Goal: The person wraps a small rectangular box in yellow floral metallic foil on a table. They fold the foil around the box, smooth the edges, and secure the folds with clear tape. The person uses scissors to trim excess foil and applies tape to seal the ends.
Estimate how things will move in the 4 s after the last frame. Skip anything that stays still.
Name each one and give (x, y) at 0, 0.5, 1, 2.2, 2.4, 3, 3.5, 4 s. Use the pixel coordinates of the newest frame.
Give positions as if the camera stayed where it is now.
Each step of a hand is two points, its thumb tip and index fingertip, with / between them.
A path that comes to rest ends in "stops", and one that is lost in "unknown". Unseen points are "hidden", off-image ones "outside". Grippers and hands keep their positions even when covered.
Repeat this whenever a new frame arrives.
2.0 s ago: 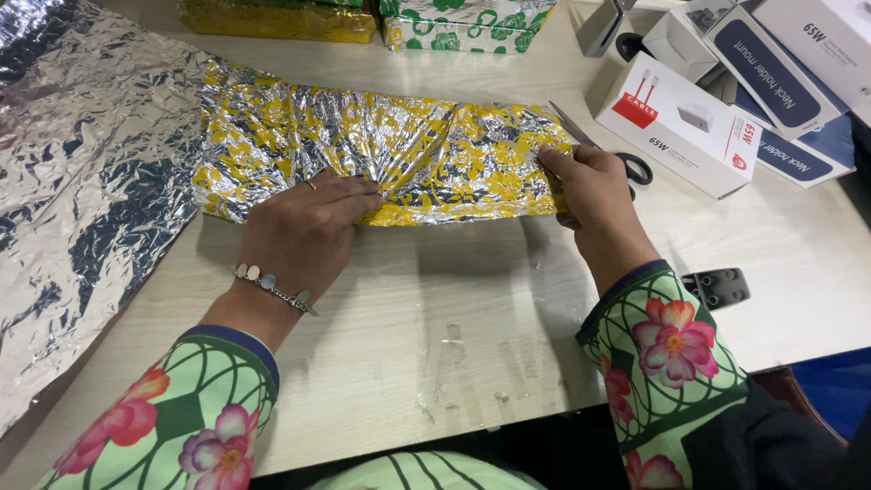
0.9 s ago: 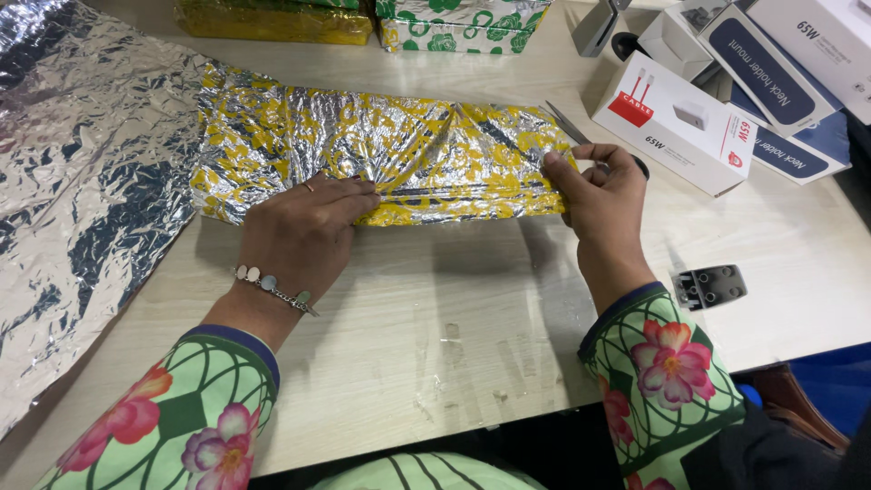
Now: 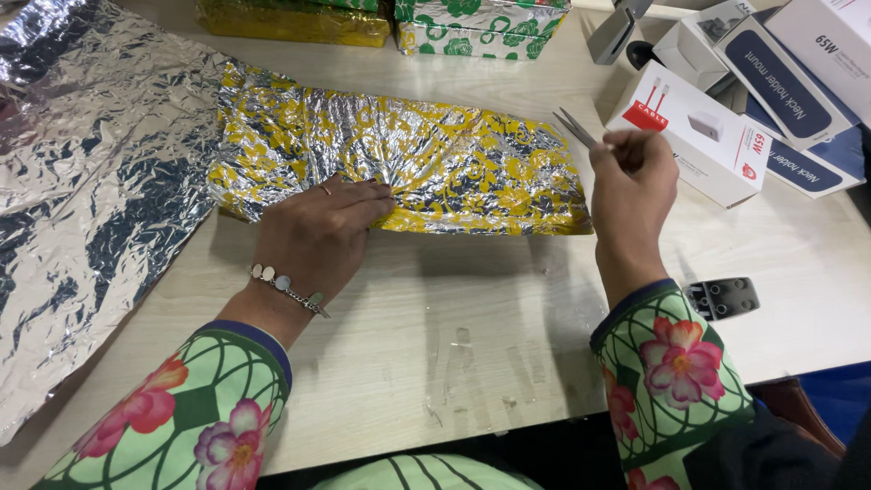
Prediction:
left hand: (368, 204)/(389, 204) (371, 205)/(390, 203) (368, 206)/(391, 205) (358, 216)/(367, 224) (364, 214)/(377, 219) (385, 216)/(372, 218) (386, 223)/(376, 191) (380, 224)/(386, 170)
right hand: (592, 141)/(606, 136) (471, 137)/(484, 110) (515, 140)/(539, 122) (459, 229)/(443, 209) (459, 228)/(442, 210) (439, 242)/(440, 210) (440, 221)/(443, 215) (445, 226)/(435, 202)

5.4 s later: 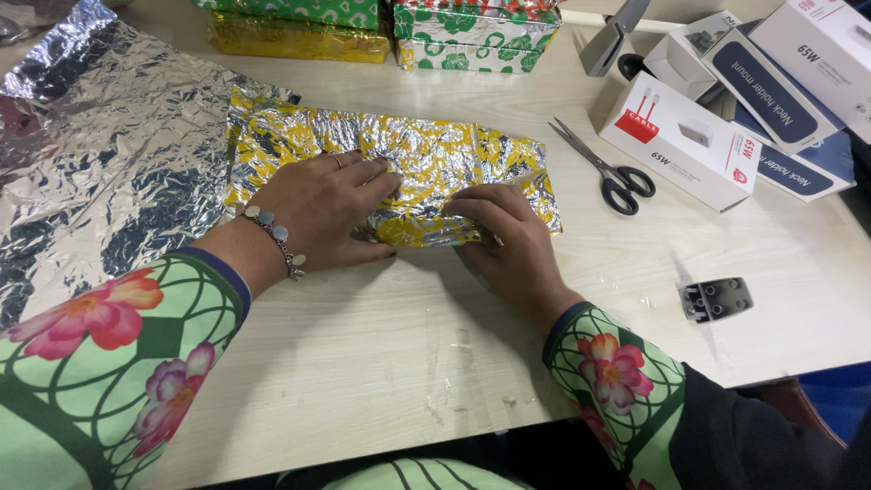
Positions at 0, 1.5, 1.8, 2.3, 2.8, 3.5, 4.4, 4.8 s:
box wrapped in yellow floral foil: (399, 177) (416, 168) (417, 155) (416, 140) (412, 138) (407, 152) (414, 152) (416, 152)
left hand: (390, 254)/(392, 177) (374, 176)/(397, 163) (397, 159)/(400, 145) (408, 147)/(415, 119) (396, 142)/(408, 109) (398, 145)/(408, 114) (400, 135)/(406, 121) (400, 136)/(403, 120)
right hand: (460, 244)/(451, 208) (480, 205)/(472, 166) (494, 201)/(488, 145) (490, 183)/(495, 124) (490, 171)/(487, 110) (496, 160)/(490, 110) (510, 148)/(512, 114) (540, 151)/(543, 129)

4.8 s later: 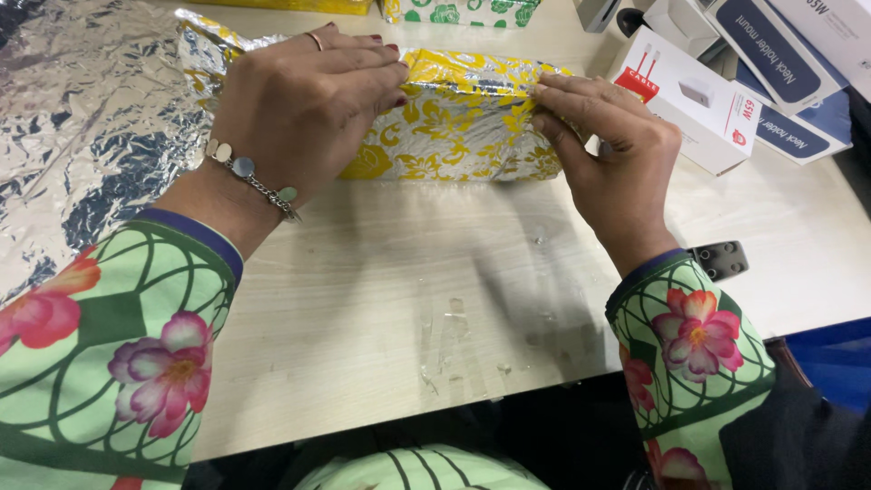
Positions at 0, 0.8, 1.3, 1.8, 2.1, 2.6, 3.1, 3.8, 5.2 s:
strip of clear tape: hidden (550, 263) (549, 262) (550, 266) (546, 262) (548, 280) (558, 285) (575, 335) hidden
right hand: (538, 117)/(541, 92) (549, 228)/(542, 217) (545, 231)/(544, 218) (550, 247)/(554, 241) (549, 253)/(539, 244) (547, 268)/(542, 257) (552, 284)/(547, 259) (581, 346)/(571, 317) unknown

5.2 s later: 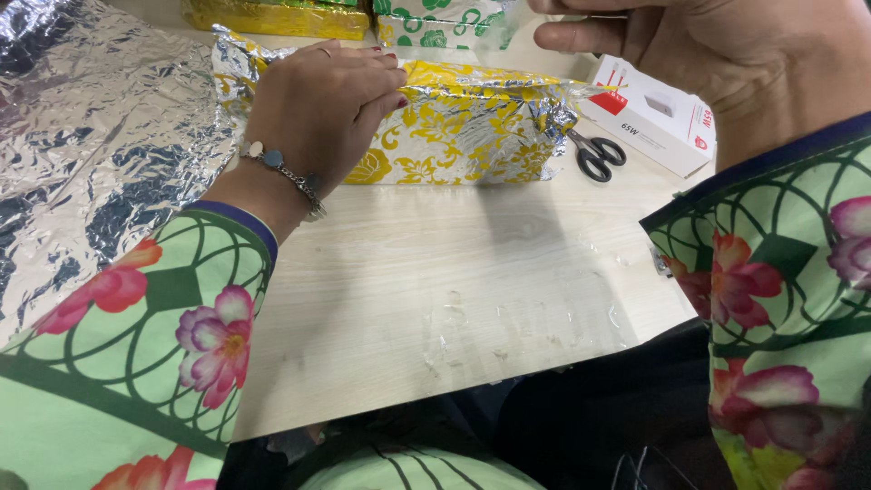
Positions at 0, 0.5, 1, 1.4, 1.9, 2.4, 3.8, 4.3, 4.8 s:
strip of clear tape: hidden (485, 28) (467, 48) (453, 64) (443, 61) (441, 57) (445, 51) (443, 55) (434, 62)
left hand: (399, 100)/(394, 86) (397, 102)/(397, 85) (396, 102)/(392, 86) (393, 104)/(393, 86) (396, 105)/(397, 85) (402, 111)/(399, 84) (422, 127)/(403, 91) stops

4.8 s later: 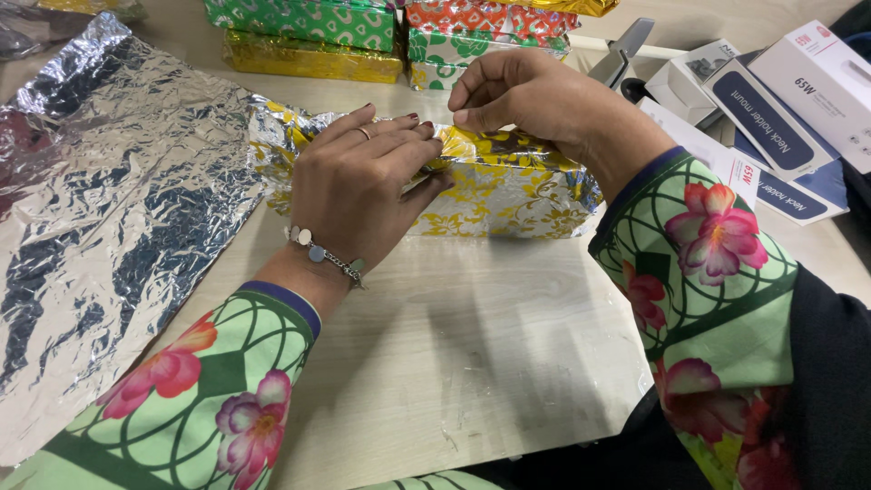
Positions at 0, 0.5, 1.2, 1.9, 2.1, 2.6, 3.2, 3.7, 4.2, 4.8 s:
box wrapped in yellow floral foil: (438, 181) (435, 180) (434, 181) (438, 182) (437, 181) (435, 179) (450, 129) (450, 172) (465, 204) (471, 224)
strip of clear tape: (457, 120) (459, 128) (454, 131) (454, 135) (455, 141) hidden hidden hidden hidden hidden
left hand: (444, 180)/(434, 152) (443, 179)/(431, 149) (444, 182)/(433, 153) (447, 179)/(433, 150) (449, 178)/(434, 149) (437, 182)/(431, 148) (414, 189)/(398, 131) (343, 61)/(296, 15) (361, 138)/(357, 155) (332, 168)/(322, 179)
right hand: (459, 124)/(457, 109) (461, 126)/(458, 115) (460, 128)/(455, 122) (454, 121)/(453, 123) (455, 131)/(467, 139) (477, 213)/(463, 129) (506, 152)/(511, 109) (530, 178)/(503, 148) (538, 213)/(508, 196) (536, 224)/(511, 216)

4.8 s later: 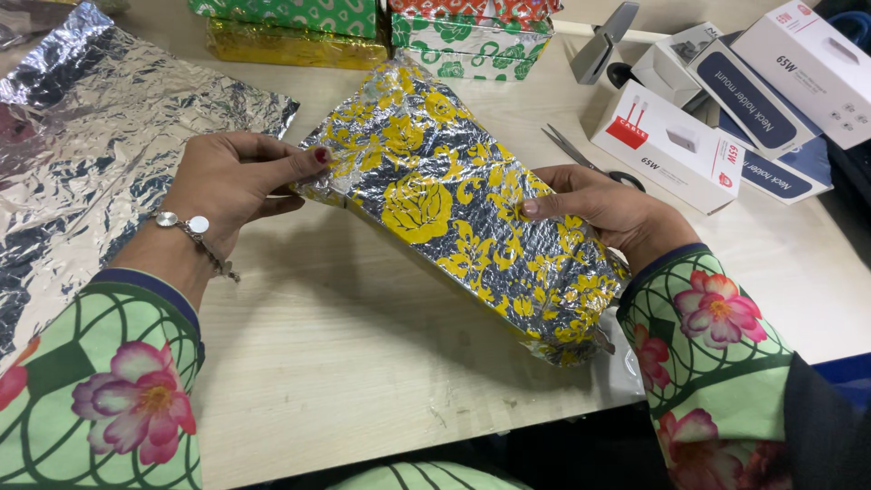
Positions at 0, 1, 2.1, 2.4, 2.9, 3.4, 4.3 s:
box wrapped in yellow floral foil: (460, 211) (441, 244) (453, 243) (451, 245) (452, 245) (449, 246) (451, 231)
left hand: (317, 157)/(307, 169) (377, 85)/(352, 131) (344, 76)/(326, 145) (363, 97)/(339, 108) (366, 113)/(326, 120) (371, 113)/(333, 157) (368, 122)/(344, 164)
right hand: (526, 209)/(502, 203) (519, 242)/(484, 210) (530, 243)/(496, 217) (530, 244)/(494, 215) (528, 244)/(494, 217) (524, 245)/(490, 216) (533, 239)/(495, 210)

